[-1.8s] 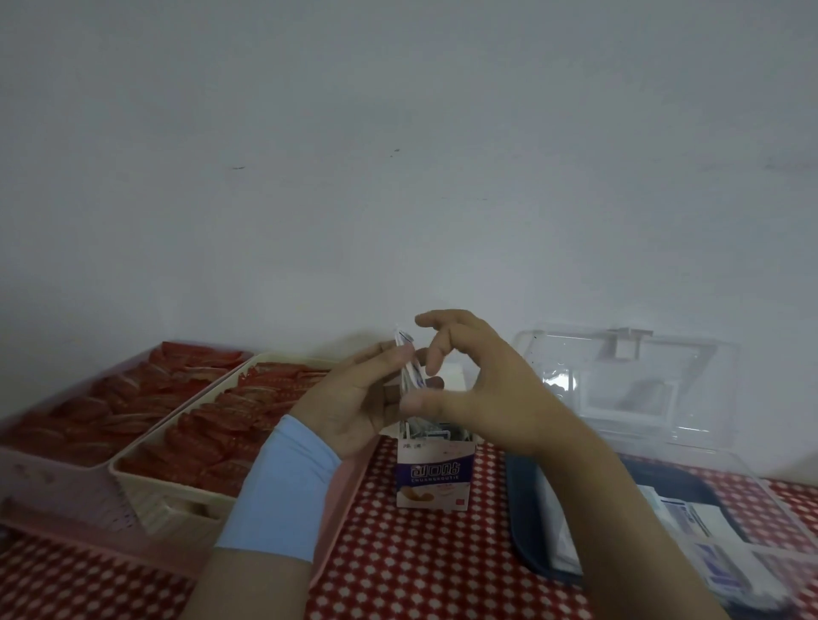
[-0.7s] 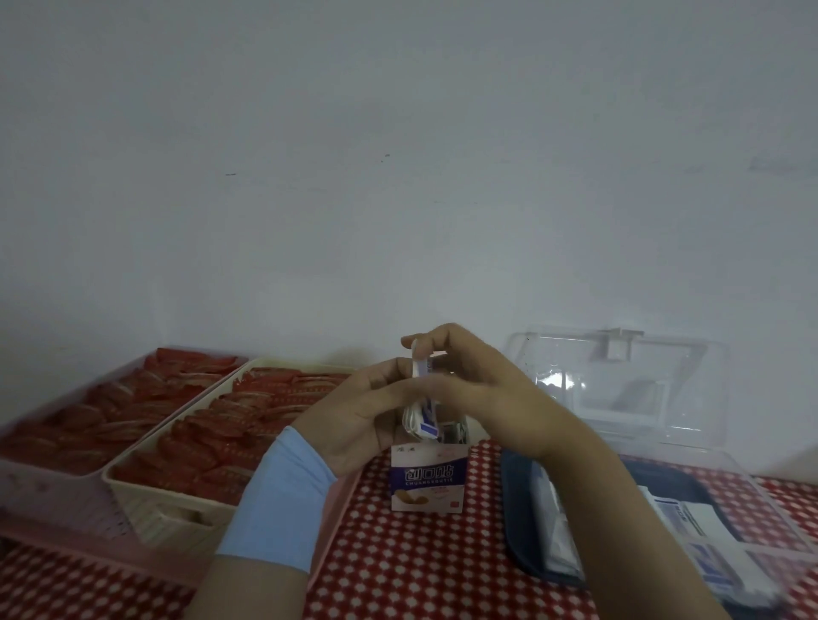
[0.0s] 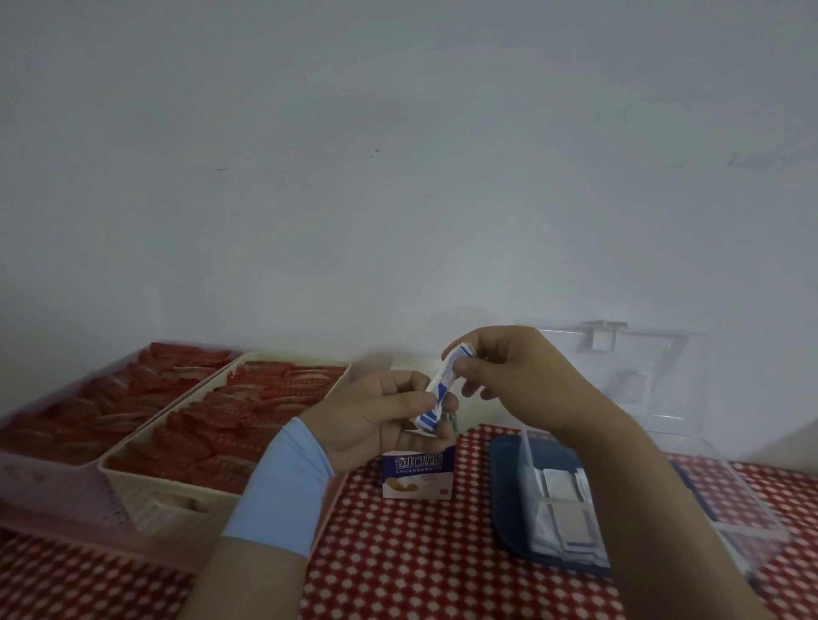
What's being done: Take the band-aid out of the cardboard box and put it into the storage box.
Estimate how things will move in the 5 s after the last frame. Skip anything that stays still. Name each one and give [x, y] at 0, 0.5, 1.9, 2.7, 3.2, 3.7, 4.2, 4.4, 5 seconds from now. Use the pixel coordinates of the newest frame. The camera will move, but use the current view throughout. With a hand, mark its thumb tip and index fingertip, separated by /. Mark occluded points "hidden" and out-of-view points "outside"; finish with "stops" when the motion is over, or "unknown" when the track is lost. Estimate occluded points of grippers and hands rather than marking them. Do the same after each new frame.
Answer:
stack of white and blue band-aids: [441, 389] [570, 451] [563, 510] hidden hidden hidden hidden hidden hidden
stack of white and blue band-aids: hidden hidden hidden hidden hidden [414, 409] [413, 401] [422, 389] [424, 379]
left hand: [436, 400]/[447, 402] [520, 435]/[513, 458] [568, 520]/[521, 509] [404, 383]/[422, 378] [390, 395]/[415, 384] [409, 397]/[416, 393] [413, 377]/[415, 373] [417, 380]/[409, 356] [422, 385]/[416, 380]
right hand: [461, 359]/[445, 365] [591, 415]/[587, 435] [588, 471]/[561, 478] [459, 385]/[448, 387] [410, 407]/[411, 410] [423, 395]/[420, 385] [431, 378]/[420, 374] [441, 362]/[429, 362] [439, 356]/[428, 343]

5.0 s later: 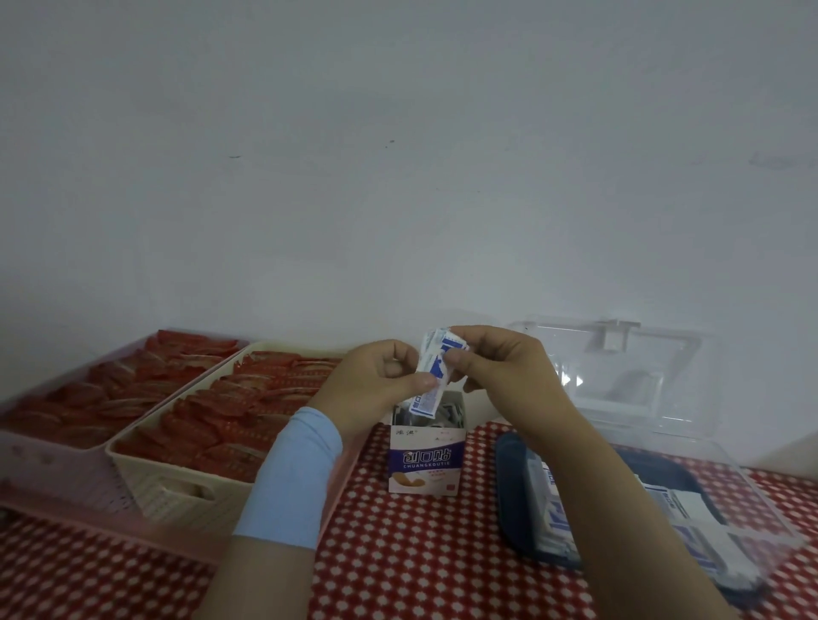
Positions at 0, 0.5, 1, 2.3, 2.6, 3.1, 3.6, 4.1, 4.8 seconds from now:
stack of white and blue band-aids: [435, 373] [438, 375] [470, 367] [449, 357] [452, 358] [460, 381] [594, 416] [616, 484] [596, 521]
left hand: [433, 379]/[426, 375] [435, 378]/[423, 370] [424, 367]/[423, 370] [442, 344]/[463, 348] [446, 349]/[464, 346] [454, 368]/[473, 372] [566, 402]/[573, 410] [612, 515]/[572, 497] [600, 526]/[556, 522]
right hand: [451, 351]/[440, 337] [452, 357]/[446, 351] [485, 345]/[480, 351] [428, 423]/[452, 384] [430, 411]/[461, 384] [473, 345]/[463, 328] [578, 381]/[573, 387] [599, 453]/[599, 449] [595, 471]/[606, 463]

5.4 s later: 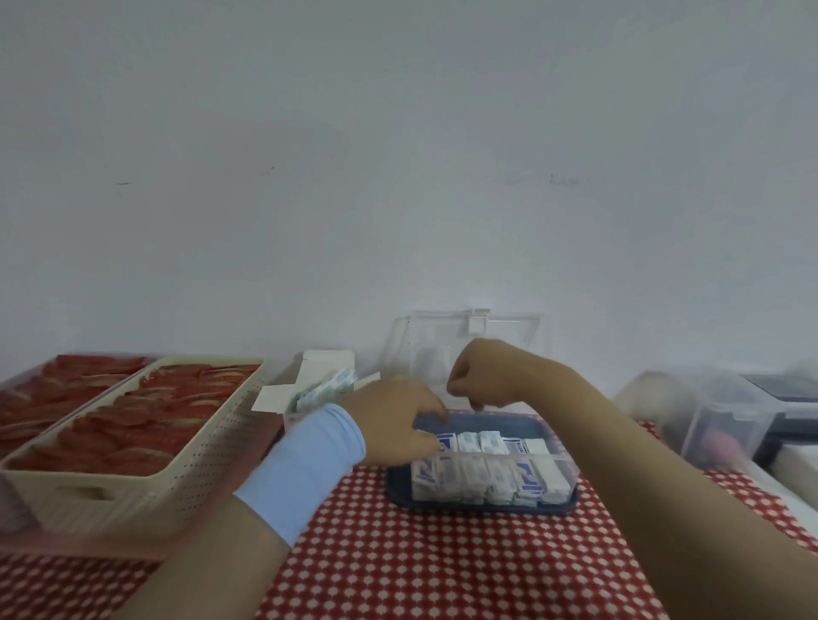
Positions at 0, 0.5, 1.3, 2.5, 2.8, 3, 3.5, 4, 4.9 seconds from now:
stack of white and blue band-aids: hidden hidden [300, 381] [266, 352] [269, 350] [289, 352] [282, 366] [292, 362] [285, 354]
left hand: [438, 434]/[452, 419] [297, 384]/[308, 374] [310, 373]/[314, 372] [277, 355]/[277, 355] [279, 353]/[279, 353] [288, 347]/[286, 348] [304, 363]/[313, 366] [305, 344]/[333, 343] [304, 350]/[327, 356]
right hand: [458, 384]/[460, 399] [339, 365]/[323, 371] [325, 364]/[325, 354] [307, 368]/[303, 375] [332, 343]/[327, 347] [335, 323]/[327, 329] [312, 334]/[312, 341] [318, 331]/[318, 338] [283, 403]/[308, 368]

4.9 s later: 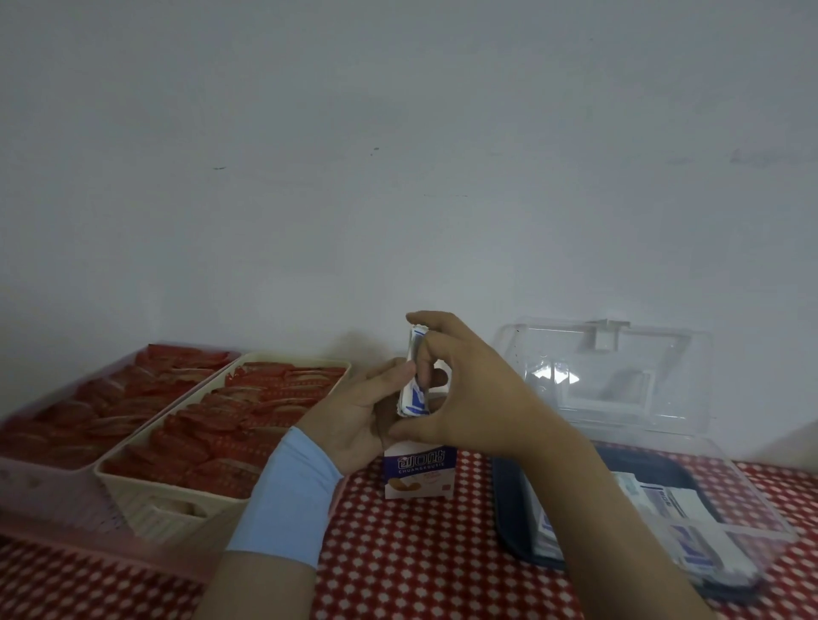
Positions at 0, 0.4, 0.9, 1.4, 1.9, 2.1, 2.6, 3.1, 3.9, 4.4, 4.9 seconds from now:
stack of white and blue band-aids: [414, 372] [419, 383] [466, 421] [740, 418] [726, 525] [712, 532] [710, 541] [722, 542] hidden hidden hidden
left hand: [418, 363]/[438, 369] [419, 376]/[443, 380] [456, 408]/[470, 406] [661, 408]/[650, 426] [686, 543]/[615, 528] [678, 544]/[618, 540] [705, 564]/[685, 571] [672, 487]/[671, 461] [387, 398]/[413, 378] [380, 384]/[403, 373] [420, 384]/[424, 390]
right hand: [392, 426]/[423, 385] [417, 371]/[422, 336] [462, 380]/[463, 390] [685, 367]/[680, 381] [674, 461]/[672, 463] [660, 473]/[661, 469] [672, 469]/[676, 472] [680, 432]/[647, 438] [434, 396]/[417, 391] [422, 410]/[424, 406] [426, 363]/[414, 359]

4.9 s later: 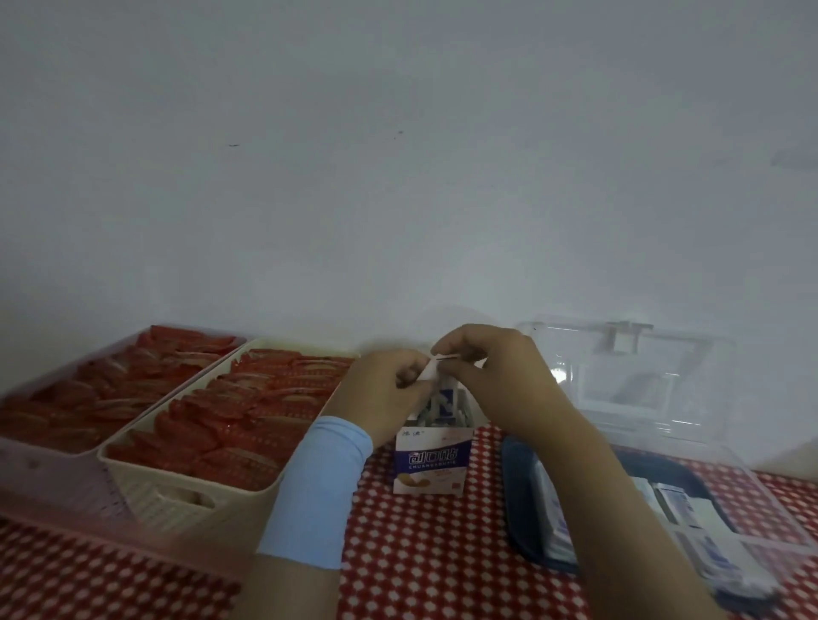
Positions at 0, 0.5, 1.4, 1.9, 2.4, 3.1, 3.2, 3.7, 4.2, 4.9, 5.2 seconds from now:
stack of white and blue band-aids: [437, 386] [427, 366] [432, 368] [427, 357] [390, 348] [385, 347] [387, 347] [426, 362] [388, 353] [381, 350] [379, 345]
left hand: [436, 379]/[440, 385] [427, 361]/[423, 350] [443, 368]/[423, 376] [437, 366]/[421, 334] [405, 342]/[383, 304] [400, 350]/[383, 344] [403, 353]/[386, 346] [420, 352]/[434, 346] [396, 339]/[387, 307] [390, 334]/[360, 313] [390, 331]/[365, 313]
right hand: [443, 358]/[432, 354] [434, 353]/[435, 342] [430, 366]/[415, 384] [426, 370]/[409, 372] [447, 389]/[430, 382] [442, 344]/[427, 355] [452, 324]/[435, 331] [424, 331]/[416, 332] [435, 411]/[425, 401] [441, 377]/[432, 384] [458, 322]/[444, 330]

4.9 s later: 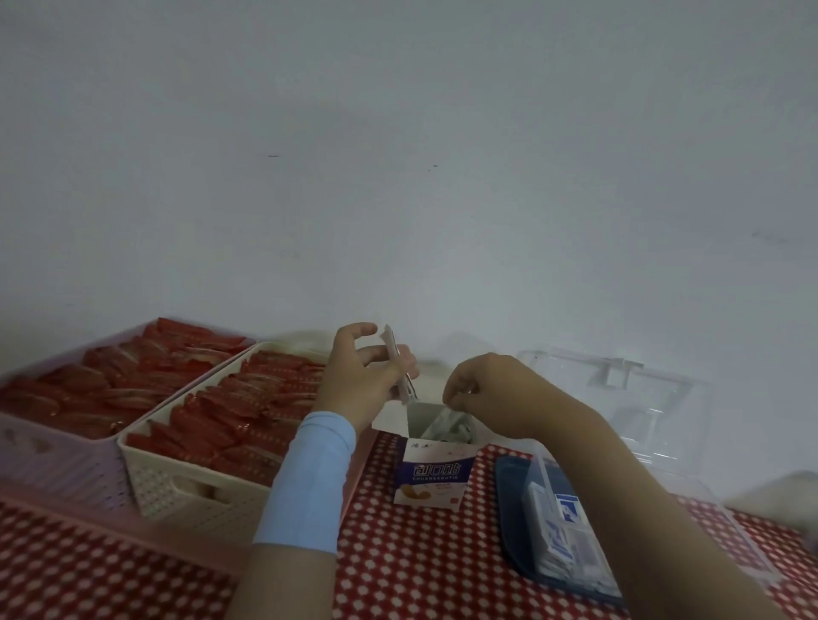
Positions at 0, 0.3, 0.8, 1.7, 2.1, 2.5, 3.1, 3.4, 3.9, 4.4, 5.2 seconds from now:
stack of white and blue band-aids: [399, 364] [400, 359] [468, 381] [485, 396] [553, 429] [686, 474] outside [789, 558] [743, 572] [749, 577] [759, 584]
left hand: [410, 350]/[381, 327] [412, 346]/[387, 327] [458, 367]/[462, 353] [472, 388]/[474, 394] [543, 425]/[525, 406] [641, 454]/[614, 436] [689, 446]/[682, 466] [782, 602]/[708, 550] [705, 591]/[664, 570] [721, 609]/[701, 585] [561, 398]/[581, 402]
right hand: [452, 394]/[442, 400] [475, 345]/[463, 350] [462, 343]/[459, 324] [429, 451]/[459, 409] [530, 389]/[516, 371] [612, 416]/[605, 421] [735, 433]/[739, 445] [716, 501]/[707, 496] [685, 531]/[668, 504] [697, 499]/[687, 499] [656, 407]/[631, 413]

